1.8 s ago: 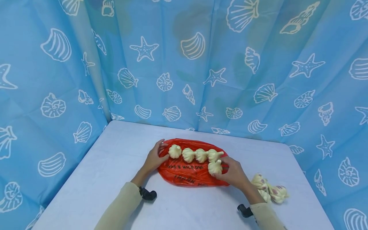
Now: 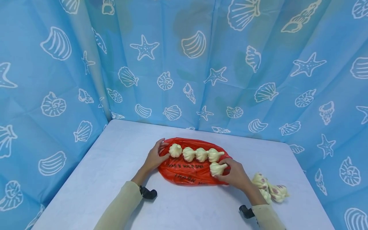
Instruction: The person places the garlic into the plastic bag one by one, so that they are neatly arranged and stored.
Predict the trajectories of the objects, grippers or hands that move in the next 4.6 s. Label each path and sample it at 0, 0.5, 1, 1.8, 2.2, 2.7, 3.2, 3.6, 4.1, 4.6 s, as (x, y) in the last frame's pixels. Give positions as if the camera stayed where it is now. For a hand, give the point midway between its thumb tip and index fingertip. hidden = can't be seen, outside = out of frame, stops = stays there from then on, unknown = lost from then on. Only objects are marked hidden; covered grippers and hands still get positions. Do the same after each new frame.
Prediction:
right hand: (218, 168) (217, 169) (218, 168) (228, 161) (244, 161) (266, 170) (274, 179) (274, 183) (273, 186) (273, 188)

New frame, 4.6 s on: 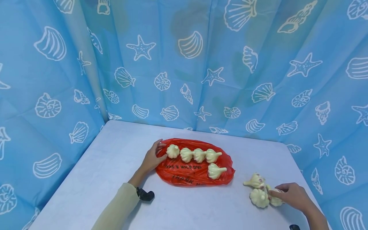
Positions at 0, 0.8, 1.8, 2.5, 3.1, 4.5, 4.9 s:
purple-tinged white garlic bulb: (275, 197) (274, 175) (273, 180) (269, 167) (246, 157) (206, 158) (203, 160)
right hand: (271, 188) (270, 172) (268, 176) (265, 163) (244, 153) (206, 156) (203, 159)

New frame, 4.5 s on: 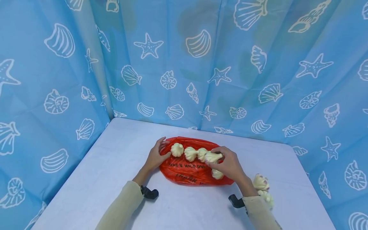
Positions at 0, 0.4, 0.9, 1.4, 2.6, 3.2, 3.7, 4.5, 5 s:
purple-tinged white garlic bulb: (212, 158) (209, 160) (209, 162) (207, 164) (208, 166) (208, 166) (205, 169) (205, 169) (208, 172)
right hand: (211, 156) (208, 159) (207, 161) (207, 163) (207, 165) (209, 165) (208, 165) (210, 165) (215, 163)

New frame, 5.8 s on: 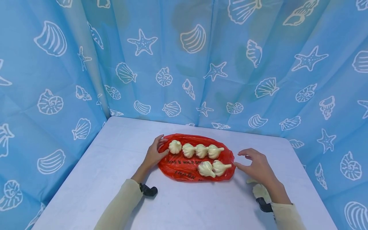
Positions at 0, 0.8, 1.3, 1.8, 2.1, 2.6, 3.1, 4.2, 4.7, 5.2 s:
purple-tinged white garlic bulb: (251, 181) (251, 181) (257, 175) (256, 174) (255, 170) (250, 169) (246, 170) (250, 165) (257, 168) (262, 170)
right hand: (237, 159) (254, 168) (257, 173) (254, 172) (253, 170) (253, 168) (244, 172) (246, 164) (254, 164) (258, 168)

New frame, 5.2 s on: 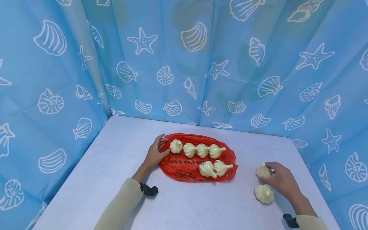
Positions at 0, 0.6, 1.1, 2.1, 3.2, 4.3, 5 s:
purple-tinged white garlic bulb: (264, 172) (266, 172) (267, 170) (241, 151) (209, 148) (196, 156) (193, 158)
right hand: (261, 169) (264, 170) (265, 167) (241, 150) (210, 148) (198, 155) (195, 158)

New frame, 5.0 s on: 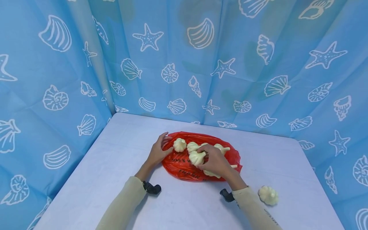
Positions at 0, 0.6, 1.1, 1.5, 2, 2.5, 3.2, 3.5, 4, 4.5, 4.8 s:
right hand: (199, 157) (199, 159) (198, 160) (198, 160) (199, 160) (198, 159) (199, 160) (200, 159) (200, 156) (202, 155) (207, 154)

